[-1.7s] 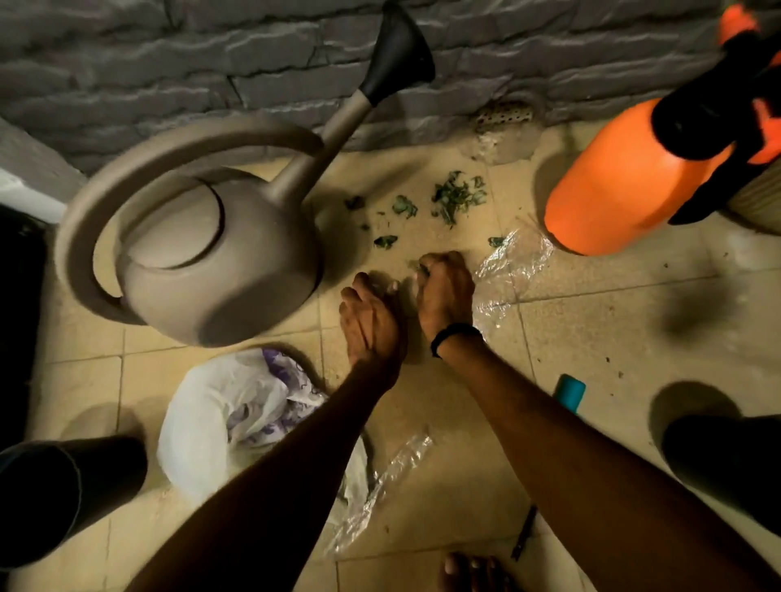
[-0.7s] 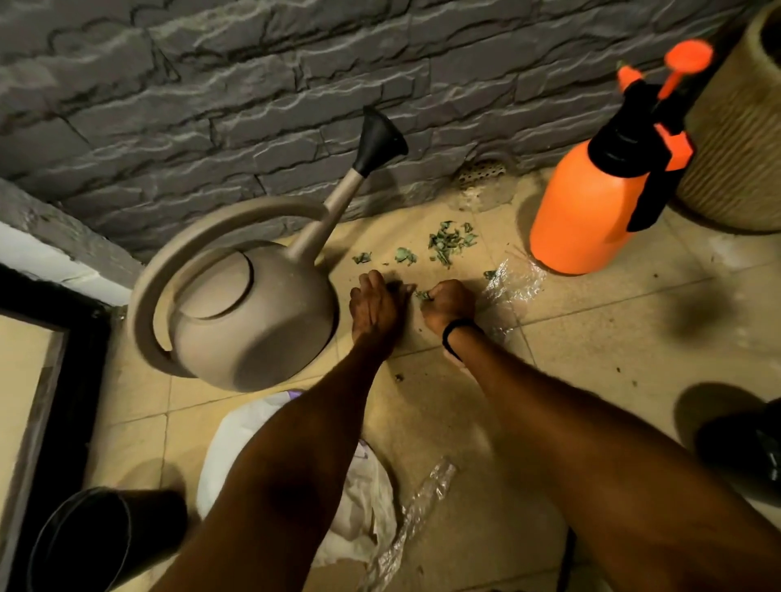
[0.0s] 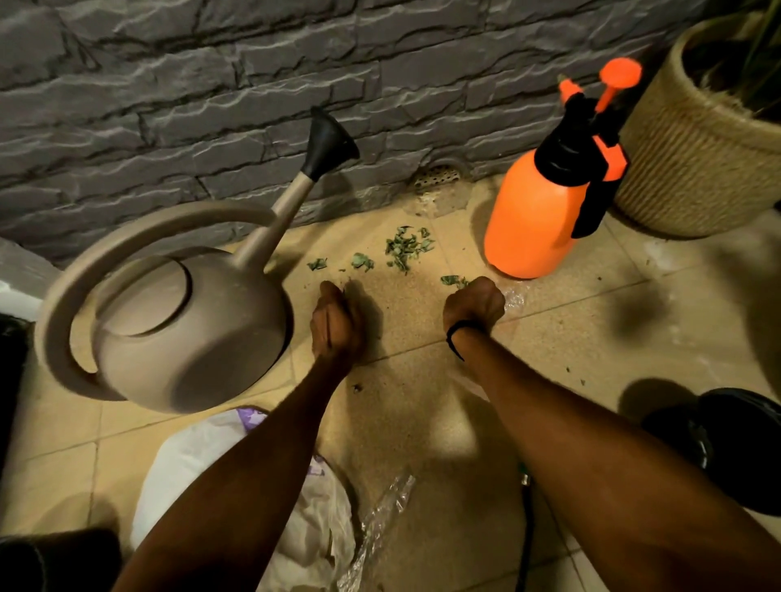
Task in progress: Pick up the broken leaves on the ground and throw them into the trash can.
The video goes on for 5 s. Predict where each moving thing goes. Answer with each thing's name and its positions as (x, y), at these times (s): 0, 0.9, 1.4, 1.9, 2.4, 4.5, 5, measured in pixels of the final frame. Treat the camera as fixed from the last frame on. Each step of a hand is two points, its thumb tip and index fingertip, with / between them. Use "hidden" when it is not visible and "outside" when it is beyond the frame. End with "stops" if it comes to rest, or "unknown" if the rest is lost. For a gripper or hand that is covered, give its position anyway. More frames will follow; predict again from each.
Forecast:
pile of torn green leaves: (408, 247) (408, 247) (408, 247) (400, 245) (408, 255) (396, 282) hidden
small clump of green leaves: (362, 261) (362, 261) (362, 261) (362, 261) (377, 248) (333, 306) outside
left hand: (347, 294)/(340, 299) (324, 265)/(312, 259) (331, 279)/(326, 283) (333, 286)/(326, 279) (379, 249)/(356, 235) (338, 285)/(347, 309) unknown
right hand: (471, 298)/(470, 293) (442, 290)/(443, 274) (434, 274)/(442, 262) (377, 251)/(430, 227) (421, 267)/(414, 262) (405, 264)/(400, 278) unknown

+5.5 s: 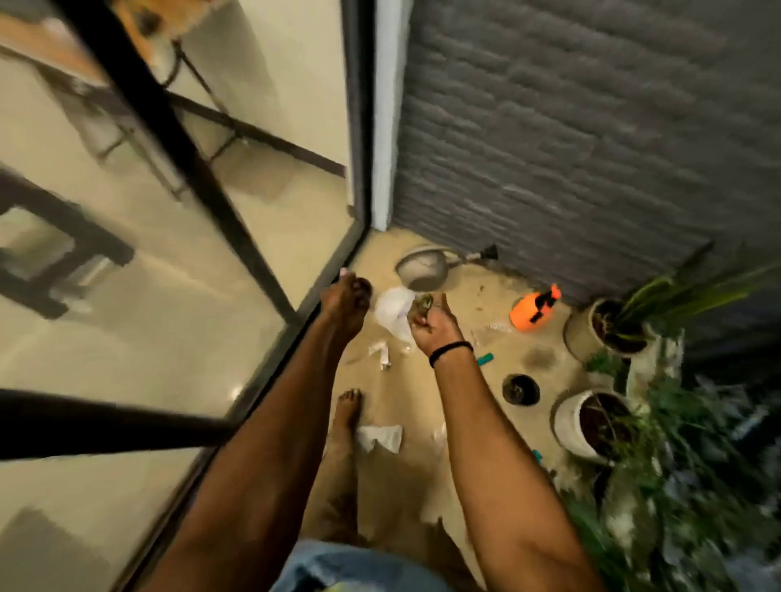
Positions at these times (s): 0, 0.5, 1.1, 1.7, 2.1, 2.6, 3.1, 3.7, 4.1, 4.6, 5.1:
pile of torn green leaves: (423, 303) (253, 490) outside outside outside outside outside hidden hidden hidden hidden
small clump of green leaves: (350, 367) (160, 507) outside outside outside outside outside hidden hidden hidden hidden
left hand: (348, 275)/(354, 281) (134, 518)/(134, 537) outside outside outside outside outside outside outside (418, 415)/(422, 437) (497, 322)/(492, 330)
right hand: (432, 308)/(430, 307) (263, 459)/(258, 485) outside outside outside outside outside outside outside (497, 474)/(492, 471) (542, 351)/(537, 353)

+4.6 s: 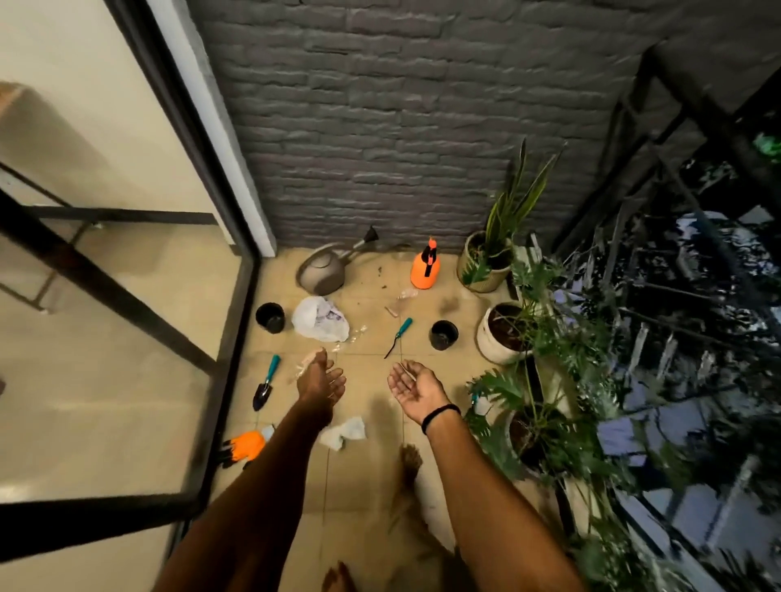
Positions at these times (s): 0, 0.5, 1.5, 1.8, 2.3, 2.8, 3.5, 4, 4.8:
left hand: (325, 349)/(335, 363) (368, 264)/(369, 272) (364, 285)/(358, 283) (369, 280)/(366, 276) (363, 277)/(361, 276) (374, 283)/(372, 277) (369, 286)/(369, 279) (364, 284)/(363, 277) (358, 297)/(359, 294)
right hand: (405, 365)/(400, 364) (414, 273)/(411, 276) (383, 281)/(391, 281) (383, 286)/(382, 284) (377, 275)/(374, 270) (382, 275)/(381, 275) (389, 279)/(387, 272) (381, 280)/(379, 272) (372, 285)/(370, 277)

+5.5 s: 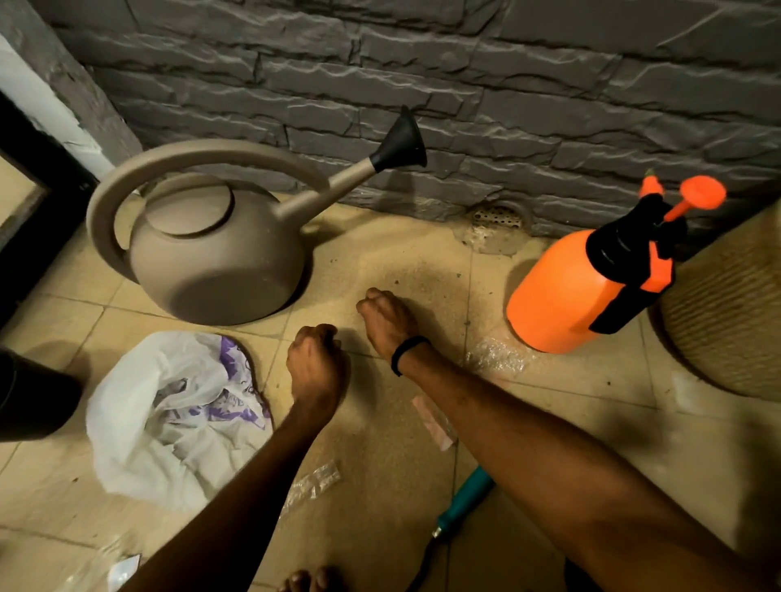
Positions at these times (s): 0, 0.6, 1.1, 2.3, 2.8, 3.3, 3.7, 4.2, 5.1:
handful of tiny leaf scraps: hidden hidden hidden (298, 336) (305, 335) (321, 328) (308, 327) (306, 329) (315, 331)
left hand: (332, 341)/(334, 327) (331, 349)/(336, 344) (329, 339)/(333, 327) (291, 324)/(310, 313) (292, 317)/(324, 309) (314, 316)/(339, 305) (297, 317)/(324, 301) stops
right hand: (375, 308)/(366, 311) (376, 309)/(370, 310) (373, 311)/(368, 307) (378, 334)/(371, 305) (384, 317)/(371, 311) (324, 313)/(322, 310) (394, 314)/(394, 298) (384, 317)/(380, 319) (384, 296)/(386, 289)

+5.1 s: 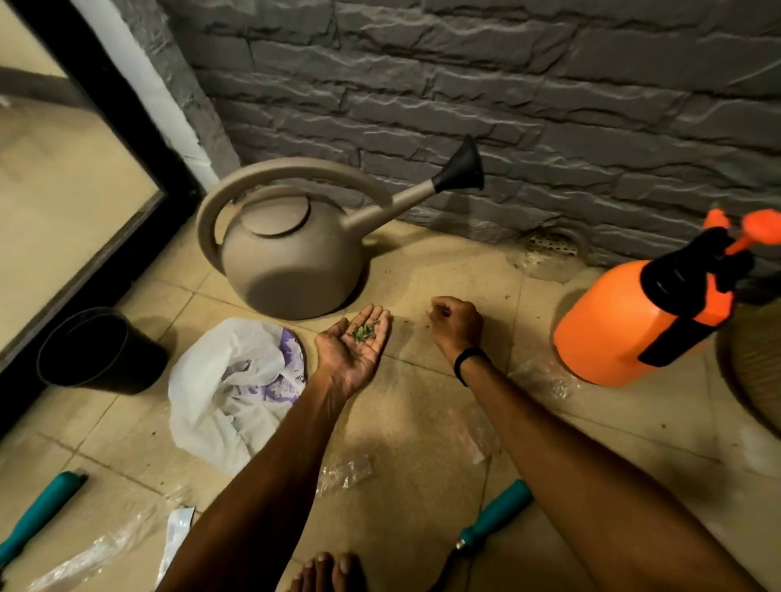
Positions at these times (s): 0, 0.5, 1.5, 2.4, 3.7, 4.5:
handful of tiny leaf scraps: (364, 332) (368, 327) (380, 317) (405, 313) (404, 317) (362, 329)
left hand: (351, 322)/(377, 310) (359, 314)/(383, 304) (369, 306)/(392, 293) (394, 302)/(419, 290) (389, 308)/(416, 294) (357, 315)/(358, 308)
right hand: (431, 309)/(434, 303) (449, 302)/(454, 294) (392, 306)/(405, 323) (491, 295)/(488, 293) (514, 343)/(512, 352) (437, 316)/(436, 311)

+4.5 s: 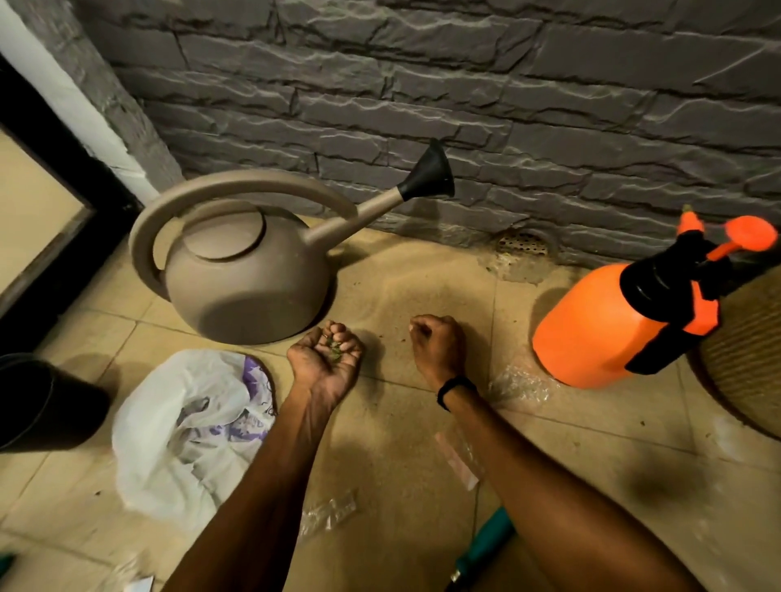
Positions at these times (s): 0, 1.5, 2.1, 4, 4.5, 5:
handful of tiny leaf scraps: (334, 349) (328, 353) hidden (416, 483) (423, 522) (459, 502)
left hand: (327, 334)/(328, 328) (319, 340)/(323, 331) (332, 335)/(341, 327) (414, 423)/(431, 427) (421, 470)/(434, 476) (455, 450)/(468, 454)
right hand: (413, 329)/(412, 322) (399, 334)/(394, 327) (331, 344)/(344, 347) unknown

